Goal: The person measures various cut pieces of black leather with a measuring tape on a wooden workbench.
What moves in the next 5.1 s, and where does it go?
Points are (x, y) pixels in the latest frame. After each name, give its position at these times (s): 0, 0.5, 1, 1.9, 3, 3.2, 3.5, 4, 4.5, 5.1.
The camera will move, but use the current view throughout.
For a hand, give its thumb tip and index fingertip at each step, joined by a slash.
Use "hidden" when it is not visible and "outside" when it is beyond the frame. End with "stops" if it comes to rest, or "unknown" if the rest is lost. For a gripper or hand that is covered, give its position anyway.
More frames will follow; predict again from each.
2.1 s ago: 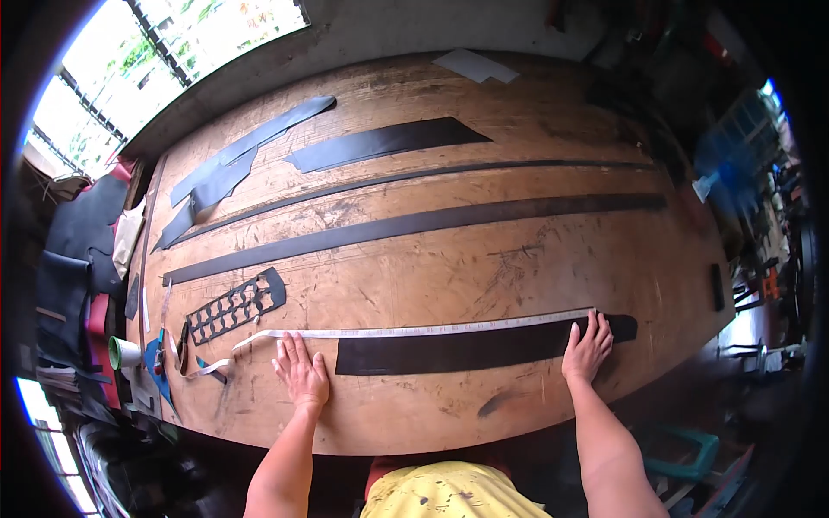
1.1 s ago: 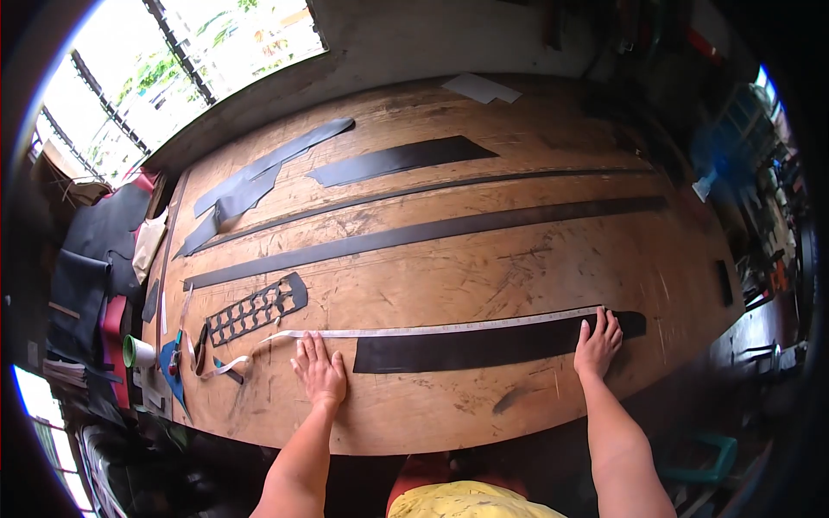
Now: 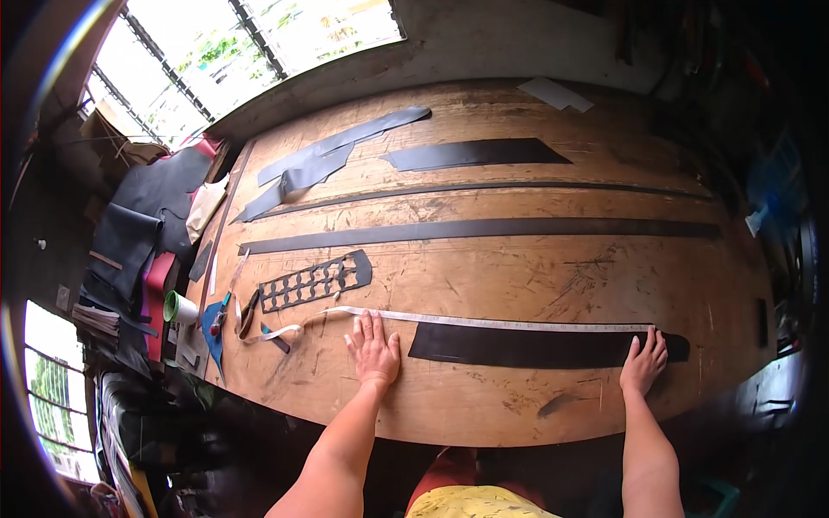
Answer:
white measuring tape: (421, 317) (421, 318) (435, 319) (432, 319) (411, 320) (409, 327) (418, 313) (403, 361) (401, 370) (401, 373)
right hand: (638, 340)/(654, 327) (637, 340)/(652, 327) (636, 340)/(652, 327) (636, 340)/(652, 328) (645, 329)/(652, 331) (644, 344)/(650, 342) (589, 377)/(587, 371) (520, 328)/(525, 327) stops

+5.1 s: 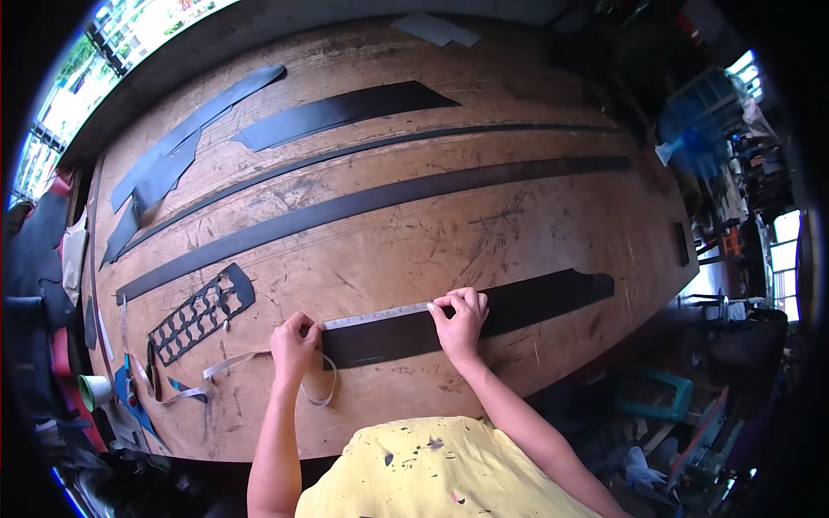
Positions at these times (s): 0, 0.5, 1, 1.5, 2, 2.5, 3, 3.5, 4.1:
white measuring tape: (326, 396) (327, 398) (342, 339) (297, 334) (306, 342) (258, 385) (248, 385) stops
left hand: (319, 325)/(310, 328) (319, 324)/(310, 327) (343, 340)/(332, 340) (352, 350)/(347, 346) (293, 353)/(296, 341) (346, 375)/(345, 366) (320, 328)/(313, 330) (305, 328)/(294, 330) (303, 329)/(297, 331)
right hand: (431, 307)/(439, 307) (431, 308)/(440, 308) (533, 279)/(538, 281) (571, 271)/(574, 272) (571, 274)/(574, 275) (373, 358)/(378, 359) (369, 320)/(374, 321) stops

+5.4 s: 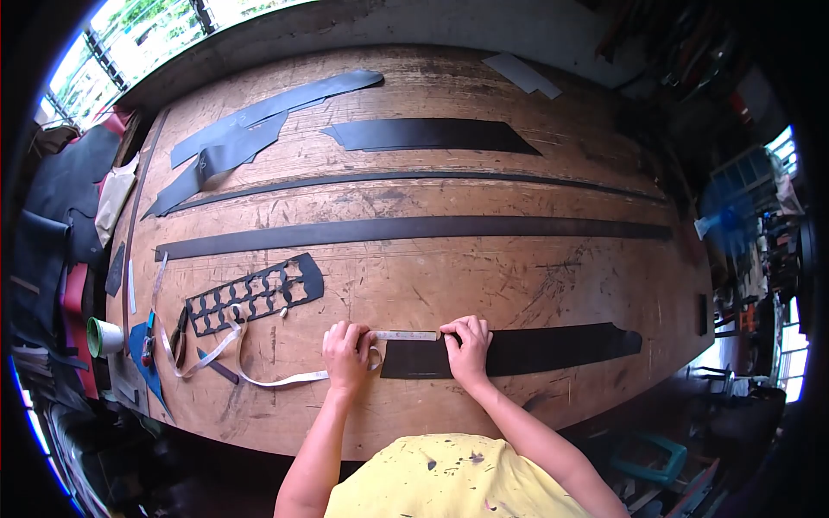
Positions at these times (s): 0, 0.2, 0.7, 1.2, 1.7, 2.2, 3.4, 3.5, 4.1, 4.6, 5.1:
white measuring tape: (298, 378) (297, 378) (296, 375) (298, 375) (299, 373) (298, 372) (287, 365) (292, 367) (317, 385) (351, 395) (374, 395)
left hand: (372, 333)/(365, 334) (371, 333)/(364, 334) (373, 334)/(366, 335) (371, 334)/(364, 334) (371, 334)/(364, 334) (370, 333)/(364, 334) (366, 334)/(363, 335) (367, 338)/(363, 337) (458, 410)/(461, 404) (435, 404)/(435, 400) (282, 310)/(274, 313)

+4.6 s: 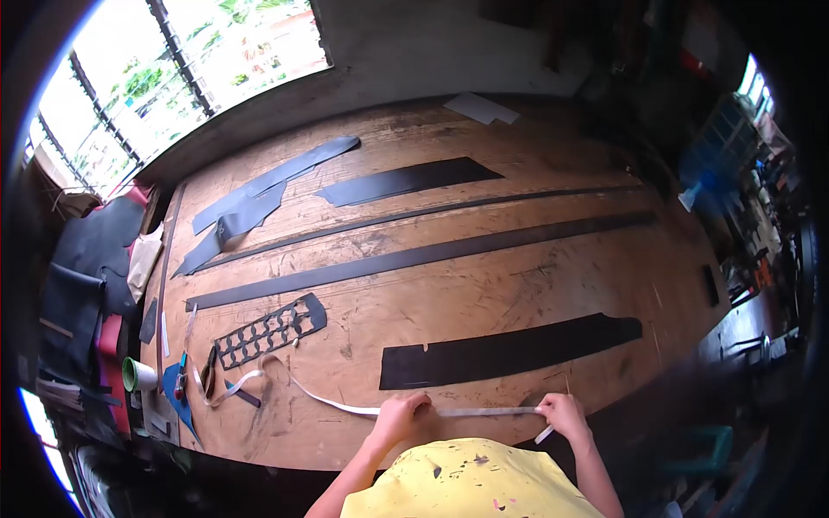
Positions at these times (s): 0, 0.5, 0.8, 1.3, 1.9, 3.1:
wide black notched leather piece: (516, 351) (516, 351) (515, 352) (525, 350) (510, 334) (469, 326)
left hand: (428, 408)/(428, 404) (293, 341)/(287, 344) (307, 343)/(305, 346) (413, 382)/(409, 379) (406, 378)/(401, 375) (407, 344)/(400, 341)
right hand: (539, 409)/(542, 410) (576, 344)/(576, 358) (564, 334)/(596, 340) (575, 335)/(611, 358) (526, 327)/(539, 322) (522, 321)/(516, 305)

